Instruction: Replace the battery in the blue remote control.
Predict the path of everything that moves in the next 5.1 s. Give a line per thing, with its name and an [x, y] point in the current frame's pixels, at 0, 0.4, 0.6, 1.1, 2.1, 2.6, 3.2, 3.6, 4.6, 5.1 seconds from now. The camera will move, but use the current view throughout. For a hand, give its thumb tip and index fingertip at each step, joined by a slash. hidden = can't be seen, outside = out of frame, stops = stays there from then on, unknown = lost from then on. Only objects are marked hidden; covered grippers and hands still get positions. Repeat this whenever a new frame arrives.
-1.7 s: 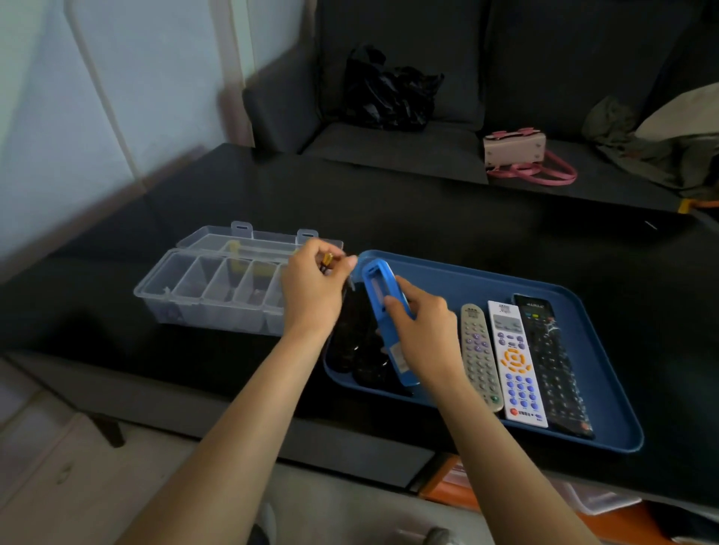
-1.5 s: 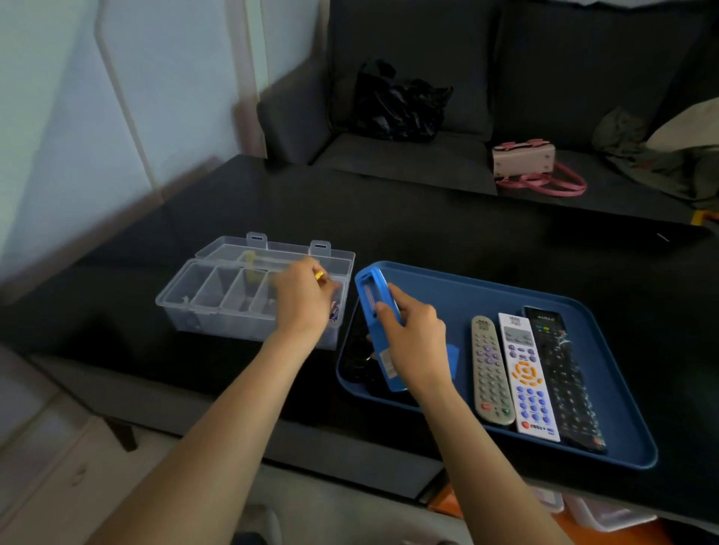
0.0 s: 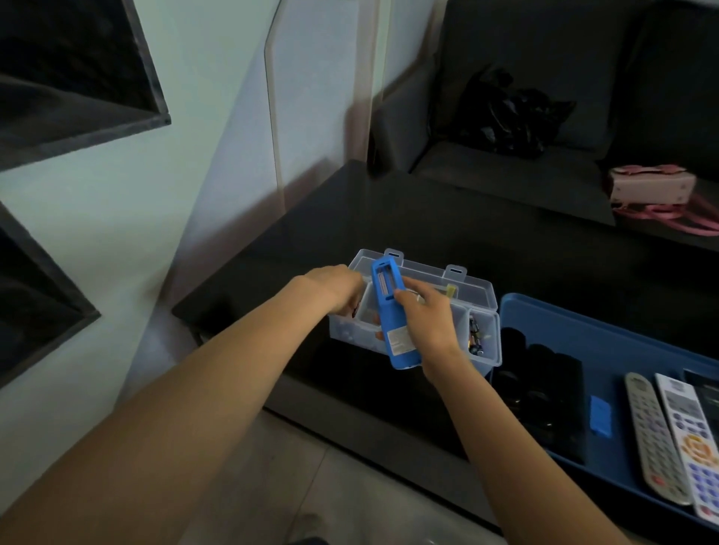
blue remote control with white face: [395, 312] [398, 315] [399, 312] [426, 320] [526, 377] [539, 379] [537, 376] [538, 375] [544, 380] [545, 374]
purple battery: hidden hidden hidden [387, 277] [512, 333] [529, 339] [518, 330] [531, 333] [528, 342] [537, 340]
purple battery: hidden hidden hidden [369, 273] [493, 313] [507, 307] hidden hidden hidden hidden
left hand: [351, 312]/[352, 308] [354, 310]/[362, 294] [356, 306]/[356, 297] [381, 282]/[379, 270] [510, 311]/[504, 295] [520, 303]/[518, 300] [533, 335]/[512, 313] [536, 333]/[526, 321] [529, 329]/[522, 327] [538, 338]/[525, 326]
right hand: [399, 287]/[398, 272] [401, 289]/[400, 277] [402, 286]/[402, 273] [431, 295]/[426, 284] [526, 344]/[518, 330] [539, 349]/[524, 336] [539, 344]/[530, 327] [543, 345]/[531, 329] [547, 349]/[533, 328] [551, 344]/[541, 321]

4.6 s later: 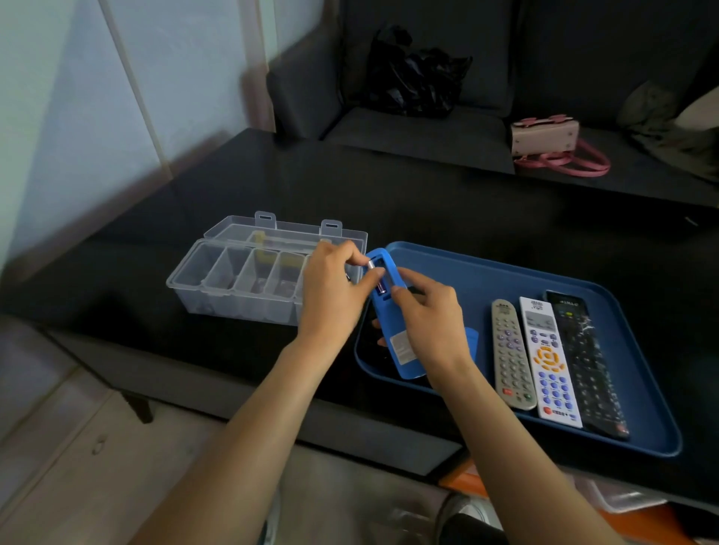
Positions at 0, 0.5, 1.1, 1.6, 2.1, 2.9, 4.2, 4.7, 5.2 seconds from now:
blue remote control with white face: [395, 315] [393, 308] [402, 307] [404, 317] [406, 315] [410, 321] [434, 326] [455, 333] [516, 338]
purple battery: [376, 279] [381, 274] [386, 268] [385, 281] [387, 286] hidden [410, 284] [434, 295] [508, 298]
purple battery: hidden hidden [348, 241] [371, 258] [380, 267] [396, 286] [419, 282] [442, 292] [518, 298]
left hand: [378, 266]/[367, 263] [374, 270]/[375, 263] [358, 243]/[354, 234] [381, 259]/[380, 248] [379, 251]/[379, 239] [397, 273]/[395, 268] [430, 304]/[414, 259] [421, 268]/[431, 257] [483, 356]/[470, 319]
right hand: [394, 283]/[383, 264] [395, 277]/[387, 255] [390, 273]/[395, 280] [389, 283]/[388, 290] [398, 282]/[390, 289] [403, 284]/[392, 291] [430, 280]/[417, 300] [445, 295]/[433, 301] [526, 293]/[507, 310]

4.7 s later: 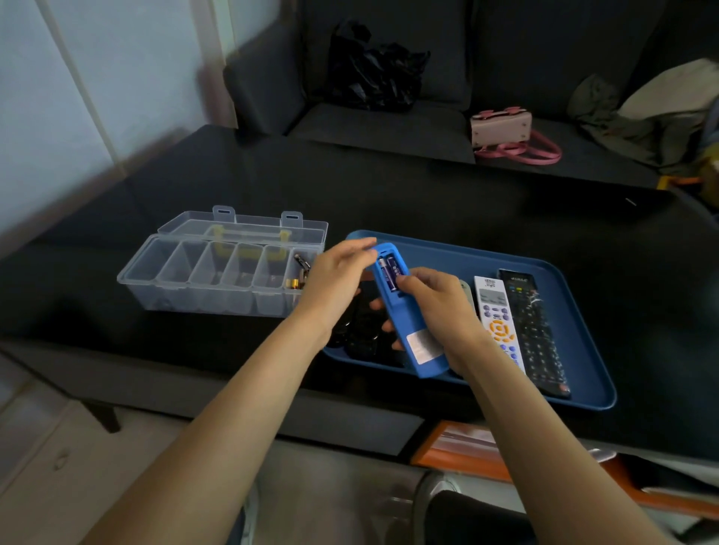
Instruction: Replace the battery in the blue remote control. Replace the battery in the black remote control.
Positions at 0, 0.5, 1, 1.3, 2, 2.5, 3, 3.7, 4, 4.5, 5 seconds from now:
blue remote control with white face: [408, 310] [483, 315] [491, 314] [494, 316] [417, 306] [422, 297] [431, 296] [431, 297] [435, 299] [436, 302] [441, 297]
blue battery cover: hidden [427, 320] [444, 309] [424, 271] [399, 260] [408, 251] [418, 246] [417, 250] [420, 254] hidden hidden
purple battery: [386, 275] [457, 275] [463, 276] [465, 280] hidden hidden hidden hidden hidden hidden hidden
purple battery: [394, 272] [465, 274] [471, 275] [473, 279] [413, 271] [418, 262] hidden hidden hidden hidden hidden
left hand: [372, 249]/[383, 239] [439, 332]/[428, 299] [432, 309]/[445, 293] [415, 264]/[422, 259] [396, 256]/[396, 248] [406, 266]/[404, 240] [415, 269]/[410, 244] [418, 272]/[414, 256] [388, 288]/[414, 253] [381, 295]/[399, 271] [365, 306]/[387, 282]
right hand: [397, 274]/[386, 281] [473, 268]/[457, 286] [487, 280]/[469, 288] [485, 284]/[466, 287] [416, 275]/[399, 271] [422, 268]/[403, 258] [427, 267]/[405, 255] [430, 266]/[404, 252] [431, 270]/[407, 260] [424, 301]/[432, 278] [413, 304]/[422, 293]

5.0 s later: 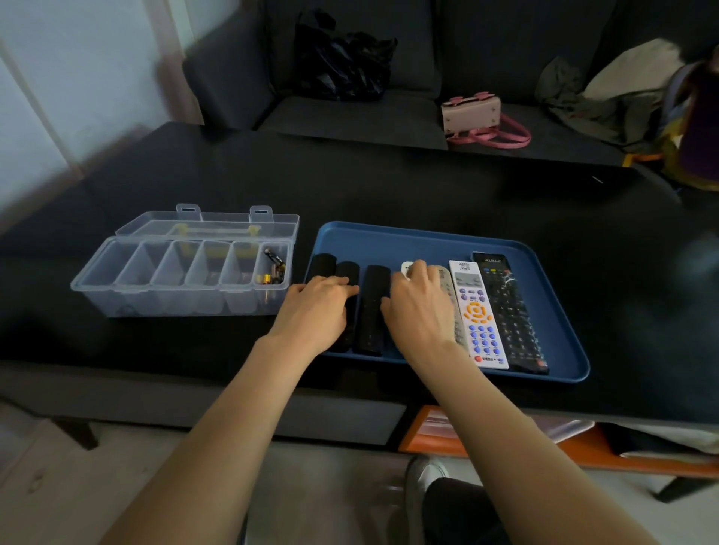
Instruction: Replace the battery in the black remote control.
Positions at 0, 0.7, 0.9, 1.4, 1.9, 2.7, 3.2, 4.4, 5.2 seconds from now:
blue remote control with white face: [411, 281] [404, 305] stops
slim black remote control: [372, 309] [377, 291] [383, 270] [360, 253] [365, 251] [364, 270] [388, 291] [374, 289] [359, 294]
black battery cover: hidden hidden hidden [321, 253] [323, 252] [332, 249] [341, 250] hidden hidden
purple battery: hidden hidden hidden hidden hidden hidden [364, 252] [349, 248] [333, 254]
purple battery: hidden hidden hidden hidden hidden hidden [372, 250] [357, 245] [342, 251]
left hand: [339, 296]/[361, 272] [336, 280]/[351, 257] [346, 257]/[330, 231] [341, 225]/[321, 239] [345, 246]/[335, 235] [358, 250]/[352, 231] [360, 247]/[351, 232] [350, 255]/[340, 223] [343, 264]/[326, 239]
right hand: [388, 291]/[397, 280] [374, 278]/[385, 287] [387, 264]/[373, 272] [385, 238]/[391, 248] [389, 242]/[393, 241] [350, 277]/[371, 280] [366, 270]/[368, 271] [370, 265]/[354, 262] [354, 270]/[345, 272]

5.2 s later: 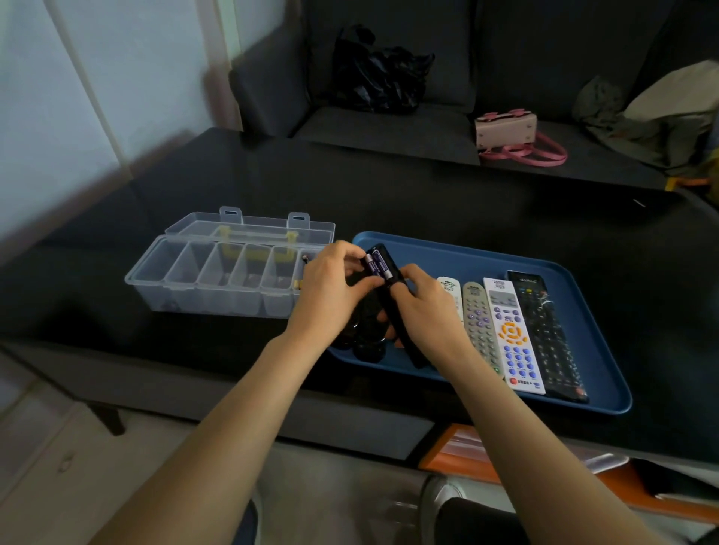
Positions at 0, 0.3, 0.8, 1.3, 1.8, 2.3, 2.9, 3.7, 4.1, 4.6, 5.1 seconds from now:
slim black remote control: [398, 307] [394, 308] [386, 303] [380, 308] [383, 304] [379, 305] [382, 312] [363, 298] [281, 275] [192, 263] [182, 269]
purple battery: [373, 265] [366, 266] [356, 248] [325, 233] hidden hidden hidden hidden hidden [276, 269] [276, 269]
purple battery: [382, 263] [375, 263] [369, 262] [362, 266] [364, 258] [358, 259] [351, 261] hidden hidden hidden hidden
left hand: [382, 275]/[366, 249] [381, 272]/[358, 254] [363, 264]/[357, 260] [330, 238]/[331, 219] [369, 264]/[360, 231] [366, 269]/[370, 240] [351, 261]/[349, 254] [305, 263]/[311, 249] [175, 228]/[185, 224] [161, 295]/[172, 284] [159, 298]/[150, 295]
right hand: [393, 282]/[383, 284] [390, 285]/[381, 287] [380, 278]/[371, 281] [374, 284]/[362, 283] [379, 279]/[367, 284] [378, 277]/[364, 287] [374, 286]/[358, 290] [362, 275]/[346, 278] [278, 252]/[266, 252] [190, 243]/[171, 240] [178, 246]/[162, 245]

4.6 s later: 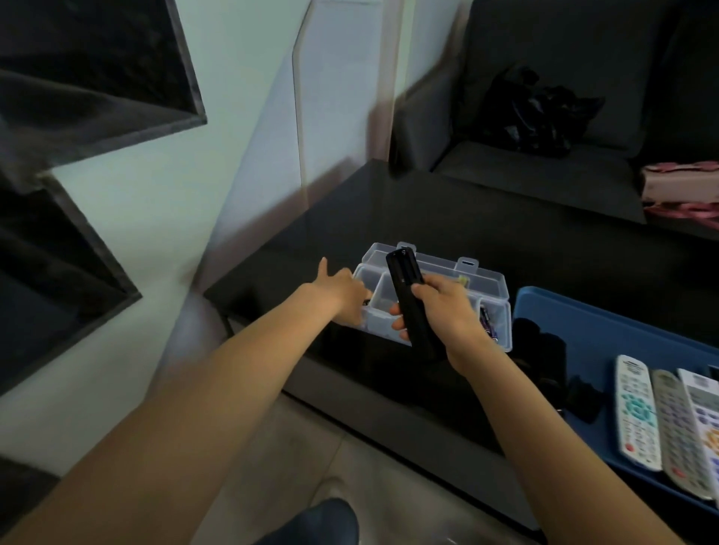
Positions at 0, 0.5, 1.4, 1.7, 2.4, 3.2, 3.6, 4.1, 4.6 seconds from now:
slim black remote control: [415, 305] [406, 308] [405, 319] stops
left hand: [360, 316]/[363, 306] [359, 318]/[354, 315] [362, 313]/[355, 310] [365, 317]/[368, 306] [363, 342]/[374, 313] [385, 330]/[379, 319] [377, 315]/[369, 311] [377, 309]/[364, 311] [374, 314]/[376, 314]
right hand: [415, 287]/[402, 282] [406, 288]/[394, 285] [403, 301]/[392, 298] [402, 297]/[391, 293] [406, 298]/[395, 295] [410, 296]/[400, 294] stops

